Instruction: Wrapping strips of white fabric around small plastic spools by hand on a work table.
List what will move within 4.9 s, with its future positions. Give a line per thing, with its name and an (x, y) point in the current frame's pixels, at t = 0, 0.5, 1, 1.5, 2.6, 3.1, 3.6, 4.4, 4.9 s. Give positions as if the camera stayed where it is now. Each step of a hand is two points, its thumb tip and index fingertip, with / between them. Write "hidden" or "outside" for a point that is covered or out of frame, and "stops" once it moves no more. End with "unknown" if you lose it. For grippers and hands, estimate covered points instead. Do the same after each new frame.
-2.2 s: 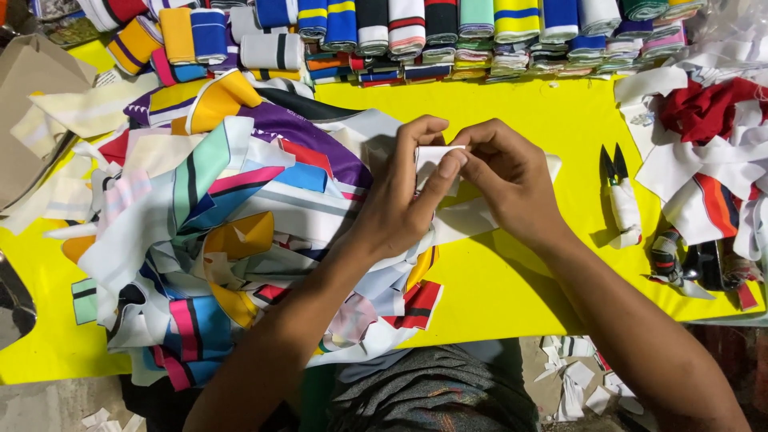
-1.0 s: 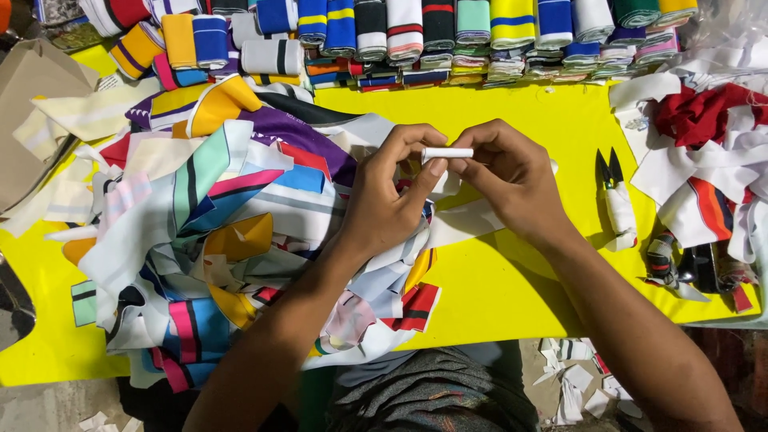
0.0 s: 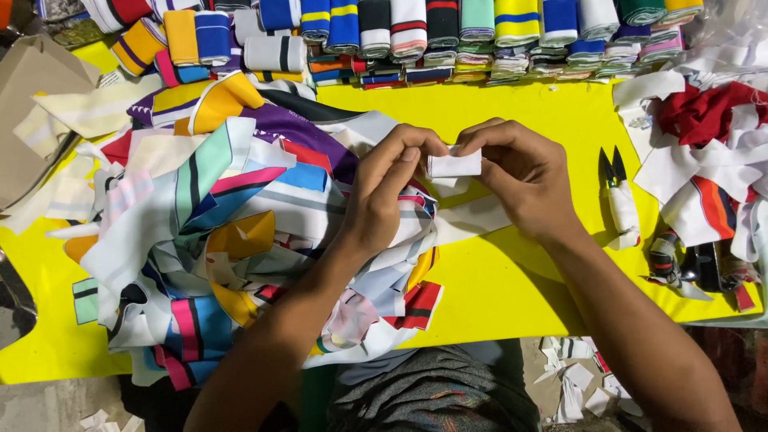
white fabric strip roll: (455, 164) (448, 149) (448, 160) (455, 146) (456, 148) (456, 159) (454, 145) stops
left hand: (419, 153)/(444, 153) (441, 161)/(445, 138) (448, 167)/(444, 130) (443, 161)/(439, 146) (440, 161)/(442, 144) (430, 161)/(445, 148) (440, 160)/(438, 130) (443, 159)/(443, 138) (448, 164)/(447, 146)
right hand: (473, 162)/(465, 149) (457, 163)/(447, 137) (454, 171)/(447, 151) (464, 160)/(456, 142) (469, 153)/(464, 135) (486, 157)/(471, 139) (466, 157)/(460, 144) stops

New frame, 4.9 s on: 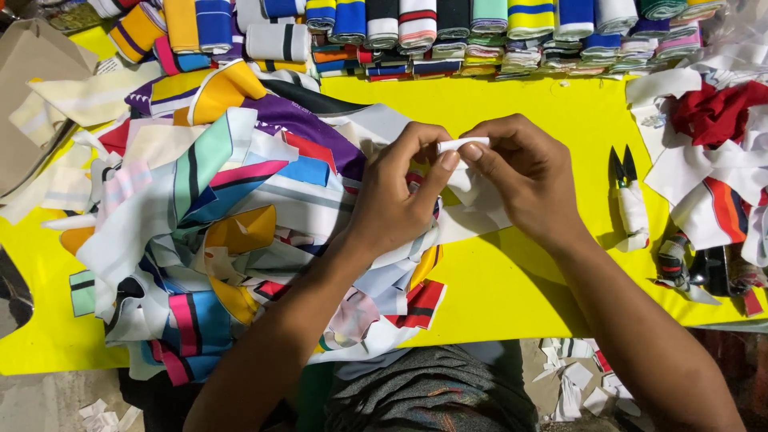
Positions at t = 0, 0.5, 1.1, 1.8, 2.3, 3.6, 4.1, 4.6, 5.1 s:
left hand: (453, 159)/(453, 140) (447, 154)/(448, 138) (430, 145)/(454, 133) (446, 156)/(453, 123) (445, 154)/(450, 136) (429, 153)/(445, 143) (449, 159)/(447, 135) stops
right hand: (471, 150)/(465, 136) (473, 151)/(469, 133) (482, 151)/(480, 131) (472, 152)/(468, 137) (468, 156)/(463, 140) (470, 158)/(468, 139) (473, 153)/(460, 130) (467, 153)/(459, 140) (469, 153)/(465, 135)

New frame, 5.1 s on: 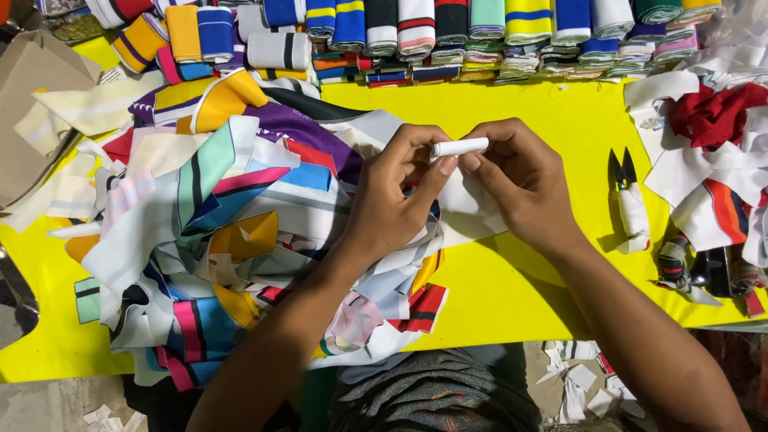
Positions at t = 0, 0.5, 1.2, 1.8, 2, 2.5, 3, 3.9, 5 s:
left hand: (449, 162)/(449, 144) (444, 158)/(448, 143) (447, 159)/(450, 143) (451, 165)/(454, 157) (449, 161)/(451, 149) (445, 161)/(447, 146) (445, 165)/(446, 150) (448, 162)/(447, 144) (434, 161)/(449, 146)
right hand: (470, 160)/(466, 142) (468, 161)/(467, 141) (473, 159)/(467, 138) (475, 157)/(466, 146) (472, 159)/(461, 146) (472, 159)/(466, 140) (490, 162)/(469, 138) (470, 160)/(462, 147) (475, 159)/(467, 141)

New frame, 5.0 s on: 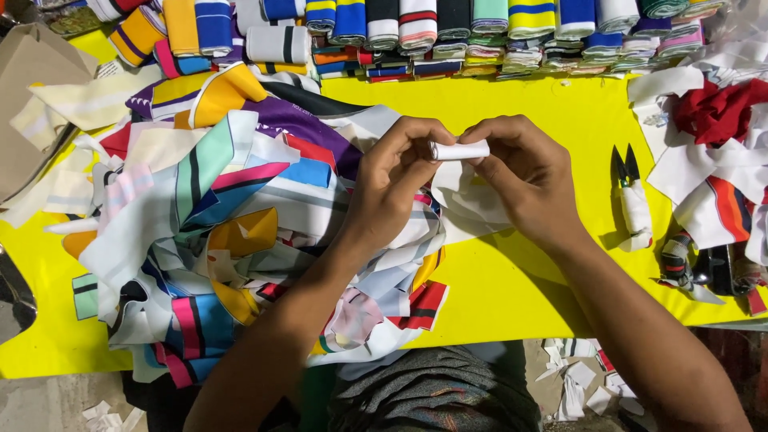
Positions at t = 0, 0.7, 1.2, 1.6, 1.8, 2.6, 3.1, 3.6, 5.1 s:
left hand: (435, 157)/(450, 141) (447, 155)/(444, 121) (448, 156)/(450, 140) (453, 156)/(451, 142) (453, 160)/(449, 147) (462, 169)/(455, 117) (450, 156)/(449, 134) (441, 153)/(450, 135) (444, 156)/(446, 140)
right hand: (476, 155)/(468, 136) (469, 155)/(469, 119) (469, 156)/(469, 132) (474, 155)/(471, 140) (472, 154)/(468, 141) (468, 154)/(467, 140) (475, 149)/(474, 134) (474, 153)/(472, 130) (472, 153)/(467, 139)

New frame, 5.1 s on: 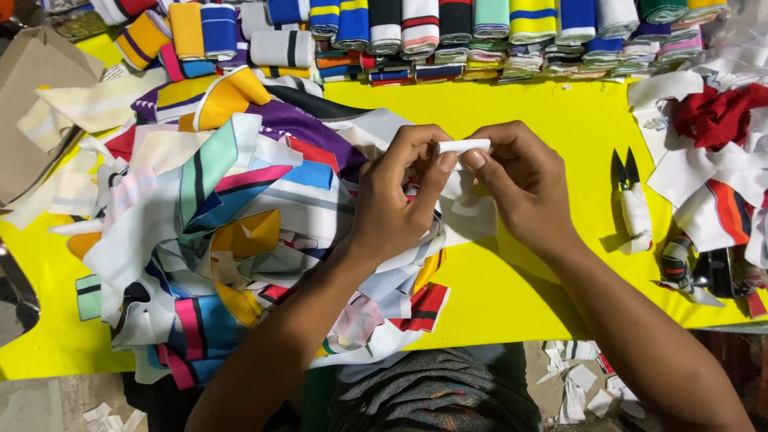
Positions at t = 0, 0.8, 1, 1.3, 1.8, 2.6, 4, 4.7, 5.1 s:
right hand: (474, 156)/(469, 142) (471, 160)/(468, 140) (471, 160)/(467, 138) (472, 159)/(467, 138) (479, 159)/(476, 138) (473, 158)/(462, 140) (473, 160)/(467, 145) (478, 153)/(475, 129) (495, 162)/(480, 144)

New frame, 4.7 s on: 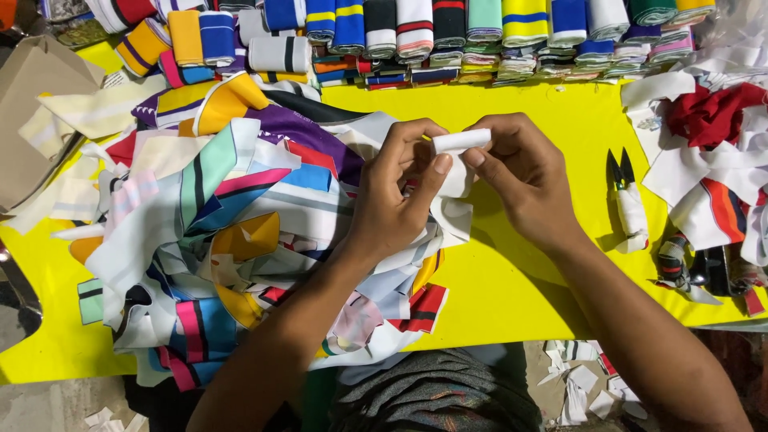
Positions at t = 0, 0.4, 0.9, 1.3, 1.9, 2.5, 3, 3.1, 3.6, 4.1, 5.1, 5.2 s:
white fabric strip roll: (462, 140) (460, 161) (458, 152) (457, 148) (454, 148) (456, 148) (452, 160) (453, 157) (455, 149) stops
left hand: (440, 161)/(442, 140) (436, 162)/(445, 150) (454, 168)/(444, 134) (446, 161)/(448, 149) (446, 162)/(452, 150) (445, 161)/(447, 141) (427, 153)/(445, 144) (445, 164)/(446, 146) stops
right hand: (474, 154)/(470, 131) (490, 163)/(475, 146) (470, 156)/(459, 142) (471, 157)/(458, 137) (469, 159)/(463, 144) (469, 160)/(467, 135) (475, 172)/(467, 145) (469, 167)/(462, 144) (469, 162)/(461, 151) (469, 161)/(461, 146) (486, 158)/(469, 136) (484, 156)/(469, 129)

